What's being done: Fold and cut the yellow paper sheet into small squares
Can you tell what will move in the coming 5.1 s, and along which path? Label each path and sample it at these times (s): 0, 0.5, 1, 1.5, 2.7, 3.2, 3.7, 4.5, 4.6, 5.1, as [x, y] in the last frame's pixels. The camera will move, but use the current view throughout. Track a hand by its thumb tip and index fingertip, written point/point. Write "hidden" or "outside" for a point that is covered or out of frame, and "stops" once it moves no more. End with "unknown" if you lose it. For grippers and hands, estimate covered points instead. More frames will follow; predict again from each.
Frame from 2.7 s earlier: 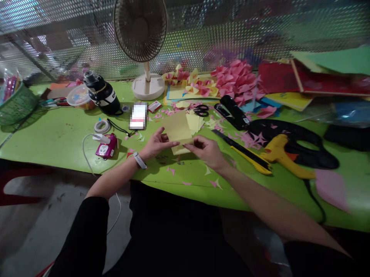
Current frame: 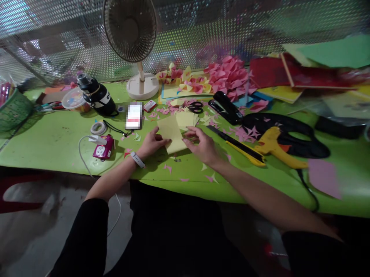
yellow and black utility knife: [239, 146] [239, 146] [239, 146] [239, 146] [239, 146] [239, 146] [239, 146] [236, 144] [235, 144] [203, 141]
left hand: [172, 142]/[167, 130] [168, 143]/[164, 129] [164, 140]/[160, 121] [178, 182]/[172, 152] [181, 179]/[177, 154] [167, 182]/[167, 159] [167, 183]/[166, 157] [167, 144]/[163, 139] [167, 145]/[163, 140] [166, 146]/[169, 138]
right hand: [181, 140]/[181, 129] [170, 171]/[165, 146] [169, 172]/[165, 145] [171, 171]/[166, 147] [178, 169]/[173, 144] [172, 155]/[174, 148] [172, 157]/[183, 153] [228, 145]/[230, 143] [228, 145]/[228, 143] [205, 143]/[199, 142]

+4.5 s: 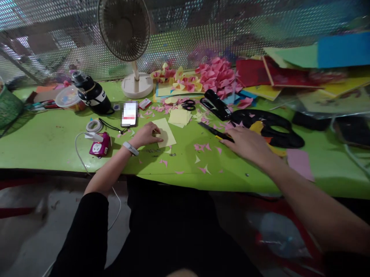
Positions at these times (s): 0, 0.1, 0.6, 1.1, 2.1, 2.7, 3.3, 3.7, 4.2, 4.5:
yellow and black utility knife: [225, 137] [225, 137] [197, 135] [196, 142] [198, 137] [196, 143] [189, 145] [189, 150] [223, 140] [223, 140]
left hand: [163, 141]/[159, 136] [163, 141]/[159, 137] [162, 143]/[165, 134] [163, 142]/[161, 140] [165, 144]/[171, 134] [163, 140]/[171, 134] [163, 140]/[171, 134] [163, 141]/[171, 135] [160, 140]/[166, 132] [158, 138]/[163, 132]
right hand: [219, 140]/[221, 138] [219, 139]/[219, 138] [199, 138]/[193, 138] [196, 145]/[190, 142] [198, 140]/[191, 139] [197, 145]/[192, 144] [190, 148]/[186, 147] [195, 154]/[188, 150] [185, 138]/[183, 137] [167, 145]/[170, 145]

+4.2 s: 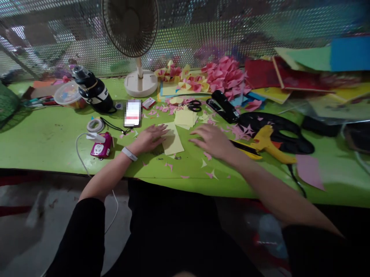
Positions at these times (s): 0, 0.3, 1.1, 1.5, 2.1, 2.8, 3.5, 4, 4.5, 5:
yellow paper sheet: [172, 139] [170, 139] [167, 135] [165, 139] [174, 137] [175, 140] [175, 140] [179, 143] [178, 146] [176, 141]
left hand: [164, 141]/[170, 133] [162, 139]/[167, 133] [160, 132]/[159, 128] unknown
right hand: [191, 140]/[188, 138] [171, 147]/[174, 146] [175, 145]/[168, 141] [174, 149]/[166, 144] [176, 140]/[178, 143] [179, 137]/[182, 145] [181, 133]/[183, 133] [179, 136]/[182, 140] [176, 137]/[179, 141] [178, 134]/[176, 129]

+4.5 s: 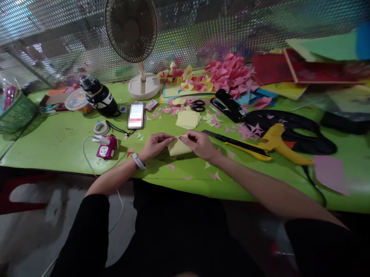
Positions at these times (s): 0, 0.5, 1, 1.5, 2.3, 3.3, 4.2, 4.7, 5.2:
yellow paper sheet: [179, 147] [178, 142] [171, 140] [171, 141] [171, 140] [177, 138] [175, 137] [177, 138] [175, 132]
yellow and black utility knife: [240, 145] [240, 145] [240, 145] [240, 145] [240, 145] [240, 145] [240, 145] [240, 145] [231, 141]
left hand: [176, 140]/[175, 140] [172, 135]/[171, 139] [167, 134]/[167, 137] [167, 134]/[167, 138] [173, 171]/[174, 148] [173, 168]/[177, 145] [174, 150]/[163, 151] [173, 139]/[165, 132] [173, 138]/[170, 133]
right hand: [177, 138]/[181, 142] [180, 136]/[178, 130] [172, 162]/[166, 141] [175, 169]/[168, 144] [178, 168]/[172, 148] unknown

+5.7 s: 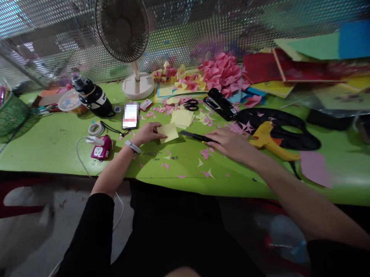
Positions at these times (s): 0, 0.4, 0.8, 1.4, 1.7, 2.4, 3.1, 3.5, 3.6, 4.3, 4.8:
yellow paper sheet: [169, 132] [171, 134] [172, 137] [172, 137] [172, 138] [171, 139] [168, 140] [167, 143] [167, 142] [179, 116] [179, 117]
yellow and black utility knife: [206, 139] [201, 141] [202, 140] [201, 143] [201, 146] [191, 149] [208, 142] [222, 137] [231, 138] stops
left hand: [167, 138]/[163, 134] [168, 139]/[165, 133] [165, 142]/[171, 133] [164, 142]/[171, 135] [165, 141]/[172, 134] [165, 141]/[172, 134] [164, 142]/[168, 131] [163, 145]/[166, 126] [163, 145]/[166, 125] [160, 138]/[158, 116] [160, 139]/[159, 120]
right hand: [208, 142]/[200, 140] [202, 144]/[196, 143] [201, 142]/[198, 140] [199, 145]/[195, 143] [196, 146]/[193, 145] [187, 150]/[185, 149] [208, 145]/[204, 143] [209, 137]/[209, 132] [188, 139]/[188, 136] [185, 118]/[188, 116] [190, 116]/[191, 115]

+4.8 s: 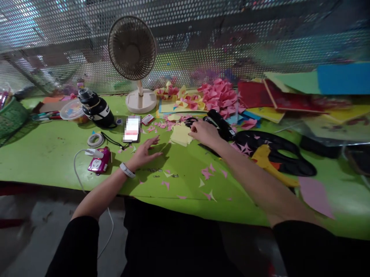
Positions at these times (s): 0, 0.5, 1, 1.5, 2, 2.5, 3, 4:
small yellow petal-shaped paper template: [175, 118] [172, 118] [181, 119] [176, 166] [175, 165] [173, 164] [174, 162] [184, 151]
left hand: [162, 154]/[161, 135] [157, 152]/[160, 139] [159, 154]/[163, 146] [167, 165]/[172, 150] [171, 167]/[174, 156] [170, 166]/[173, 153] [174, 161]/[174, 152] [168, 128]/[169, 123]
right hand: [191, 133]/[192, 132] [173, 122]/[174, 119] [179, 116]/[176, 119] [174, 165]/[168, 160] [176, 164]/[170, 159] [176, 164]/[170, 158] [176, 161]/[169, 156] [196, 140]/[190, 139]

